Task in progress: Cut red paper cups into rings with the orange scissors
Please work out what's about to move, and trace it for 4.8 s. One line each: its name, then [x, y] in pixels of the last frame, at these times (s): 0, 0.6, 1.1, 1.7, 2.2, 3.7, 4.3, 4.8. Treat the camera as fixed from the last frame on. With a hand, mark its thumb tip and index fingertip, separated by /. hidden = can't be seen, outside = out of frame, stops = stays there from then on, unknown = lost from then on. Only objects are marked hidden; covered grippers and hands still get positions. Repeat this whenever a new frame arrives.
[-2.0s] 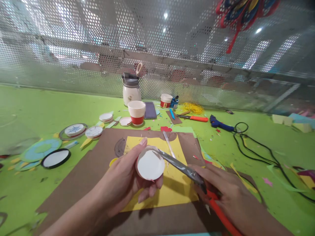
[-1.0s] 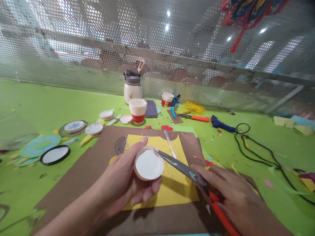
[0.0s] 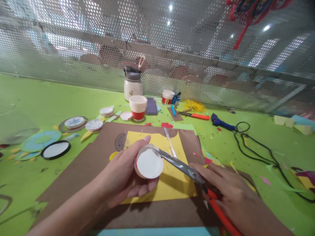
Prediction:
red and white paper cup base: [149, 162] [148, 163] [150, 163] [148, 164] [148, 165] [151, 169] stops
left hand: [151, 139]/[156, 171] [150, 139]/[157, 176] [150, 140]/[159, 170] [148, 141]/[160, 174] [148, 142]/[163, 175] [151, 145]/[163, 184] stops

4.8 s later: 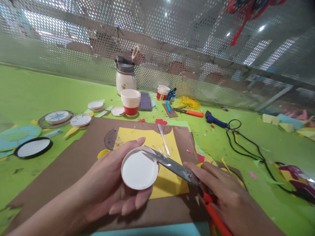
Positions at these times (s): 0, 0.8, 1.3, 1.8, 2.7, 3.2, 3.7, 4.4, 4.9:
red and white paper cup base: [140, 168] [139, 168] [134, 158] [148, 169] [168, 174] [171, 175] [164, 164] [154, 150] [147, 142]
large scissors with orange and yellow handles: [189, 176] [189, 175] [190, 171] [174, 161] [183, 169] [183, 169] [183, 169] [174, 164] [173, 165]
left hand: [140, 142]/[151, 187] [140, 141]/[153, 183] [137, 135]/[152, 158] [153, 160]/[164, 154] [175, 187]/[177, 164] [173, 189]/[179, 164] [168, 179]/[175, 152] [162, 163]/[160, 137] [149, 144]/[150, 127]
right hand: [208, 187]/[186, 167] [212, 189]/[187, 168] [197, 183]/[180, 172] [190, 172]/[176, 159] [181, 181]/[180, 187] [183, 184]/[185, 189] [202, 162]/[203, 172] [196, 174]/[182, 169] [193, 175]/[177, 167]

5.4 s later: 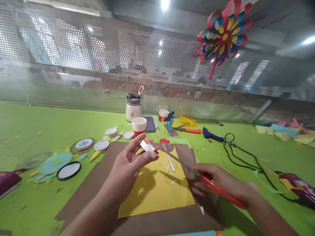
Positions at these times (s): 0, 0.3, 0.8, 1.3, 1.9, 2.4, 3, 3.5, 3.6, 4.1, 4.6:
red and white paper cup base: [149, 148] [152, 151] [154, 152] [156, 155] [156, 154] [157, 155] [157, 155] [155, 151] [154, 151] [154, 152] [163, 162]
large scissors with orange and yellow handles: [194, 171] [196, 166] [193, 173] [194, 172] [195, 172] [203, 175] [197, 176] [194, 174] [194, 174] [194, 173] [200, 174]
left hand: [152, 151]/[147, 136] [156, 153]/[151, 143] [159, 152]/[150, 147] [163, 157]/[153, 150] [162, 156]/[153, 147] [160, 155]/[153, 146] [159, 156]/[158, 146] [159, 155]/[155, 144] [159, 155]/[154, 146] [160, 156]/[151, 152] [166, 166]/[161, 156]
right hand: [193, 181]/[189, 179] [195, 175]/[189, 173] [191, 191]/[185, 173] [199, 185]/[192, 166] [204, 181]/[193, 168] [201, 187]/[190, 172] [203, 185]/[189, 169] [211, 186]/[192, 168] [211, 185]/[192, 168] [212, 184]/[192, 168] [208, 185]/[192, 168]

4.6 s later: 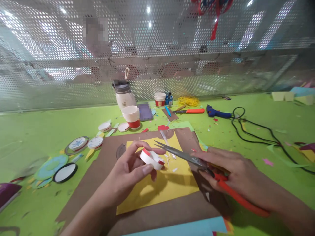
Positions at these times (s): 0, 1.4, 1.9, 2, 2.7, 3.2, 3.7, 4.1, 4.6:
red and white paper cup base: [152, 159] [147, 159] [149, 154] [149, 153] [148, 156] [147, 156] stops
large scissors with orange and yellow handles: [201, 164] [202, 178] [201, 175] [202, 175] [202, 179] [202, 181] [199, 184] [199, 182] [201, 182]
left hand: [154, 164]/[150, 151] [146, 154]/[156, 144] [151, 157]/[153, 136] [152, 157]/[154, 140] [152, 163]/[154, 141] [151, 164]/[155, 140] [149, 169]/[155, 145] [149, 165]/[155, 144] [152, 163]/[155, 143]
right hand: [212, 172]/[192, 157] [213, 186]/[204, 191] [212, 189]/[204, 191] [209, 192]/[203, 193] [204, 199]/[203, 199] [207, 205]/[206, 203] [215, 217]/[193, 208] [208, 211]/[198, 205] [207, 203]/[209, 207]

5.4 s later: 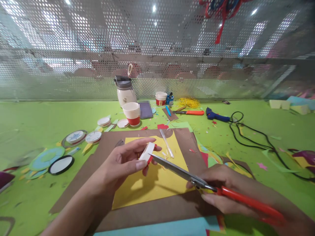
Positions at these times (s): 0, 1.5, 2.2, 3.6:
red and white paper cup base: [147, 154] [148, 158] [143, 154] [142, 160]
large scissors with orange and yellow handles: [198, 181] [199, 178] [193, 188] [193, 191]
left hand: [150, 161]/[157, 141] [149, 167]/[155, 149] [135, 148]/[150, 158] [135, 151]/[150, 159]
right hand: [204, 200]/[205, 204] [216, 187]/[193, 181] [202, 213]/[186, 198] [202, 217]/[186, 203]

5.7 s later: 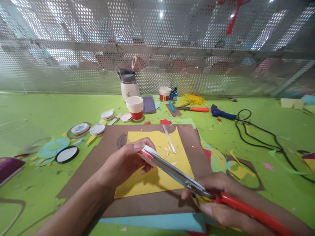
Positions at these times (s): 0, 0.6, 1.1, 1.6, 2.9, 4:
right hand: [192, 210]/[181, 202] [201, 211]/[184, 201] [195, 212]/[182, 204] [207, 217]/[184, 205] [201, 209]/[181, 204] [199, 215]/[183, 211]

